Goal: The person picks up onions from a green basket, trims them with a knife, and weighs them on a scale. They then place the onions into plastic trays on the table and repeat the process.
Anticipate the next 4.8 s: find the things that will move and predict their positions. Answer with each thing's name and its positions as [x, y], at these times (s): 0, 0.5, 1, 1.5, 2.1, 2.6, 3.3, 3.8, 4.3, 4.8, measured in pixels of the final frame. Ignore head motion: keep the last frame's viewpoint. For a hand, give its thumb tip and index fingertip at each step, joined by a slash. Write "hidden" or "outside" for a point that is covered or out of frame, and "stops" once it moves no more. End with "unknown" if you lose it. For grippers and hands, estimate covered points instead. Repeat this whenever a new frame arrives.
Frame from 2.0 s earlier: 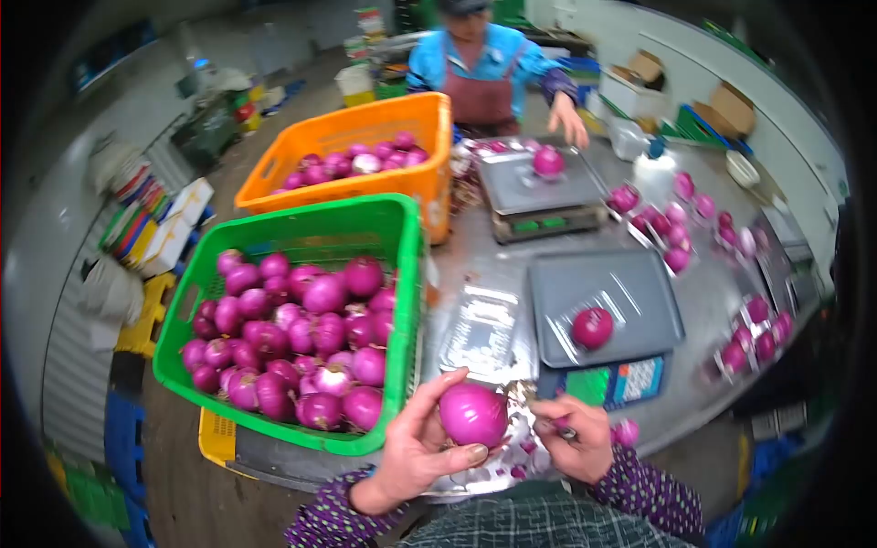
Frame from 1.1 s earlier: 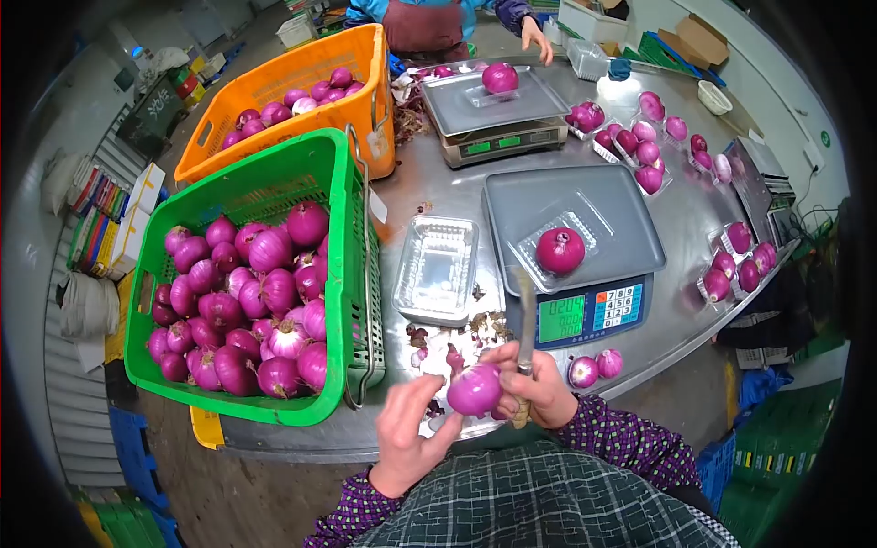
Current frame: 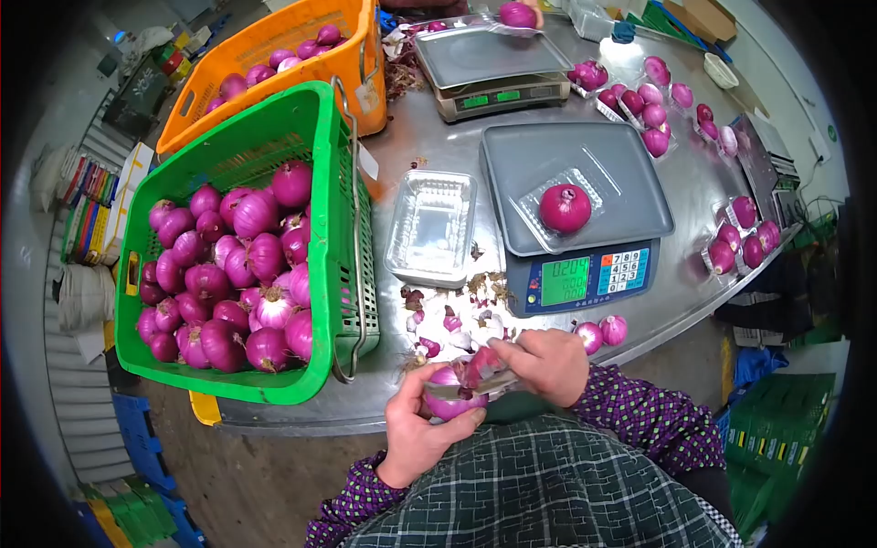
small paring knife: [482, 386] [483, 392] [504, 387] [495, 389] [496, 396] [553, 336] [550, 346] [548, 352] [527, 377] [500, 376]
red onion: [454, 390] [457, 385] [459, 400] [456, 385] [461, 416] [512, 368] [639, 327] stops
left hand: [479, 414]/[451, 364] [482, 409]/[448, 361] [484, 420]/[449, 378] [461, 413]/[454, 358] [452, 444]/[485, 407] [506, 384]/[509, 348] [195, 325]/[213, 340] [145, 268]/[143, 274] [247, 299]/[243, 286] [191, 256]/[184, 250]
right hand: [515, 370]/[494, 348] [516, 377]/[488, 350] [528, 372]/[510, 349] [517, 371]/[494, 352] [515, 359]/[498, 345] [522, 386]/[520, 342] [633, 320]/[640, 310] [546, 386]/[542, 378] [527, 410]/[523, 402] [496, 405]/[500, 393]

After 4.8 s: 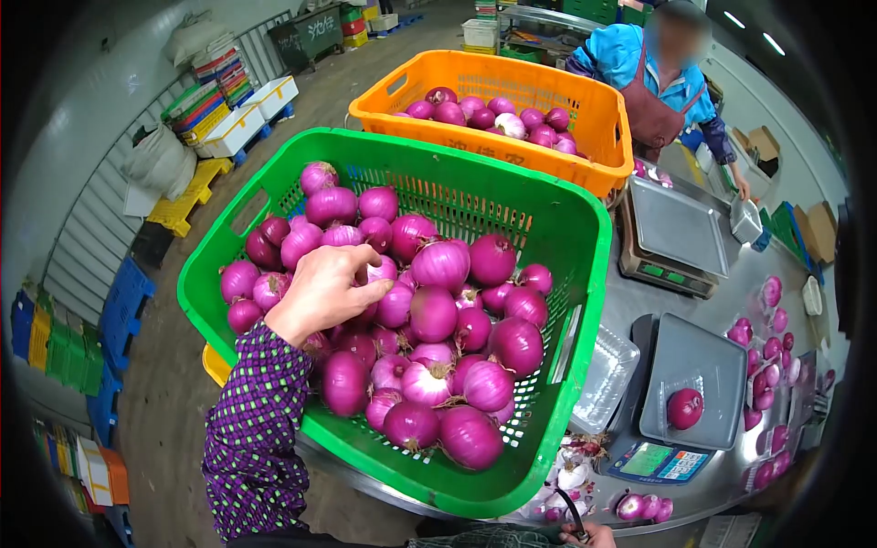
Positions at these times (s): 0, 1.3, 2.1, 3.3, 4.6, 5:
small paring knife: [574, 516] hidden [533, 503] [680, 478] [612, 487] [618, 485]
red onion: [341, 240] [341, 240] [342, 230] [628, 499] [577, 506] [551, 501]
left hand: [386, 285]/[373, 267] [178, 197]/[189, 211] [375, 249]/[366, 226] [636, 499]/[650, 473] [572, 547]/[581, 516] [564, 518]/[562, 477]
right hand: [561, 537]/[565, 528] [527, 520]/[531, 508] [534, 524]/[536, 512] [655, 499]/[645, 472] [601, 504]/[573, 494] [582, 508]/[581, 493]

